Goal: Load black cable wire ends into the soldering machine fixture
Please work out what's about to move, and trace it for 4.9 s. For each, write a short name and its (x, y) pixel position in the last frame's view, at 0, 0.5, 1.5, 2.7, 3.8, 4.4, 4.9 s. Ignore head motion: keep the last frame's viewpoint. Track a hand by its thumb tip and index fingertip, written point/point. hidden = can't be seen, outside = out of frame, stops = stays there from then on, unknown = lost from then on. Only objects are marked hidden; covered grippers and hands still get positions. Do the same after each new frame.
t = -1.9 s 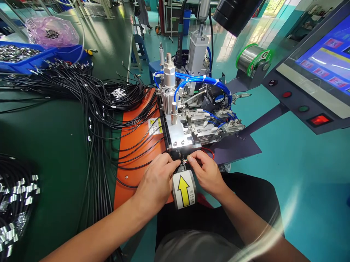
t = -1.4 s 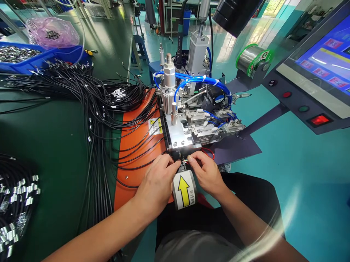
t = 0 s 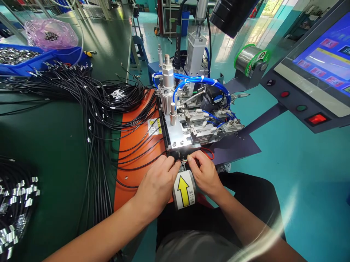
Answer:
left hand: (170, 175)/(179, 168) (169, 176)/(178, 168) (172, 173)/(179, 168) (174, 173)/(179, 167) (166, 170)/(172, 172) (121, 153)/(127, 148) (104, 174)/(97, 175)

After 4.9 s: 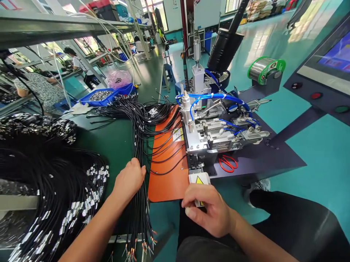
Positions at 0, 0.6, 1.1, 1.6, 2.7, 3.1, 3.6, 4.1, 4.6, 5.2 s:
black cable with stripped wire ends: hidden (135, 158) (156, 166) (162, 156) stops
black cable with stripped wire ends: hidden (134, 160) (159, 175) (160, 159) (163, 161) stops
left hand: (143, 167)/(139, 168) (139, 158)/(136, 159) (166, 181)/(169, 173) (187, 172)/(196, 163) (197, 170)/(195, 174) (196, 169)/(194, 174) (195, 168)/(193, 174) (196, 168)/(193, 174) (196, 168)/(194, 175) (198, 170)/(196, 173)
right hand: (188, 213)/(185, 212) (180, 203)/(179, 205) (194, 184)/(181, 178) (199, 175)/(199, 167) (210, 172)/(206, 164) (208, 174)/(203, 163) (207, 175)/(201, 165) (204, 168)/(200, 168) (202, 169)/(198, 169) (202, 168)/(201, 167)

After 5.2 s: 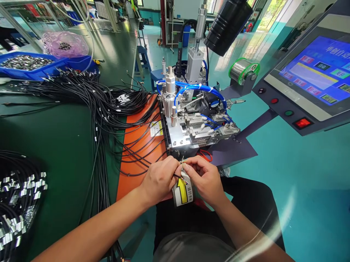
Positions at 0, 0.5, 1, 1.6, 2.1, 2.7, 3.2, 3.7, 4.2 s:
left hand: (181, 168)/(178, 171) (180, 169)/(179, 172) (181, 169)/(179, 172) (181, 169)/(182, 170) (180, 170)/(181, 171) (179, 169)/(181, 169) (167, 170)/(176, 170) (169, 169)/(177, 169) (171, 169)/(177, 168)
right hand: (186, 166)/(183, 165) (185, 166)/(185, 166) (186, 164)/(186, 167) (186, 161)/(186, 165) (192, 158)/(191, 164) (189, 158)/(190, 165) stops

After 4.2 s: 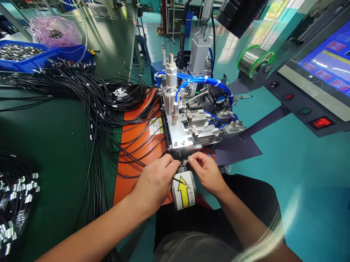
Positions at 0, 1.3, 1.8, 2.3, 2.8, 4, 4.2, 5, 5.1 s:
right hand: (189, 158)/(191, 165) (189, 158)/(191, 166) (191, 164)/(187, 170) (186, 165)/(188, 172) (191, 162)/(190, 168) (189, 158)/(190, 163) stops

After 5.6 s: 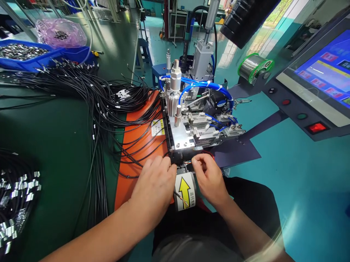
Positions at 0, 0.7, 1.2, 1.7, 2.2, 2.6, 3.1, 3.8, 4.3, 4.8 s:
black cable with stripped wire ends: (134, 163) (144, 157) (146, 161) stops
left hand: (167, 179)/(174, 174) (182, 176)/(184, 177) (185, 172)/(186, 171) (185, 170)/(184, 174) (184, 169)/(182, 174) (185, 170)/(181, 176) (184, 171)/(180, 178) stops
right hand: (195, 164)/(193, 164) (191, 174)/(190, 172) (201, 173)/(201, 167) (201, 174)/(196, 162) (198, 180)/(196, 162) (196, 181)/(196, 163) (196, 170)/(194, 168) (196, 172)/(193, 165) stops

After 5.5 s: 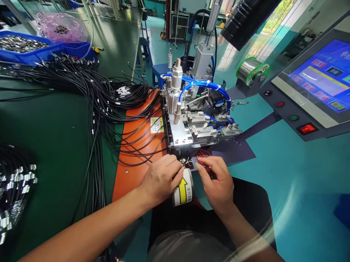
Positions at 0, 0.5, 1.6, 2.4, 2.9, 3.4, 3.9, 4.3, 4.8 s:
black cable with stripped wire ends: (144, 156) (144, 157) (145, 157) (139, 159) (139, 159) (140, 159) (139, 159) (146, 166) (148, 168)
left hand: (182, 169)/(179, 175) (183, 169)/(181, 173) (184, 171)/(183, 172) (175, 166)/(184, 164) (176, 165)/(186, 163) (176, 163)/(184, 160) (177, 164)/(184, 162) (134, 147)/(140, 145) (89, 213)/(87, 197)
right hand: (199, 166)/(197, 162) (198, 167)/(192, 163) (194, 160)/(193, 166) (191, 156)/(193, 157) (190, 157)/(188, 163) (192, 156)/(189, 162) (188, 158)/(187, 160) (189, 163)/(189, 163) (190, 173)/(188, 172)

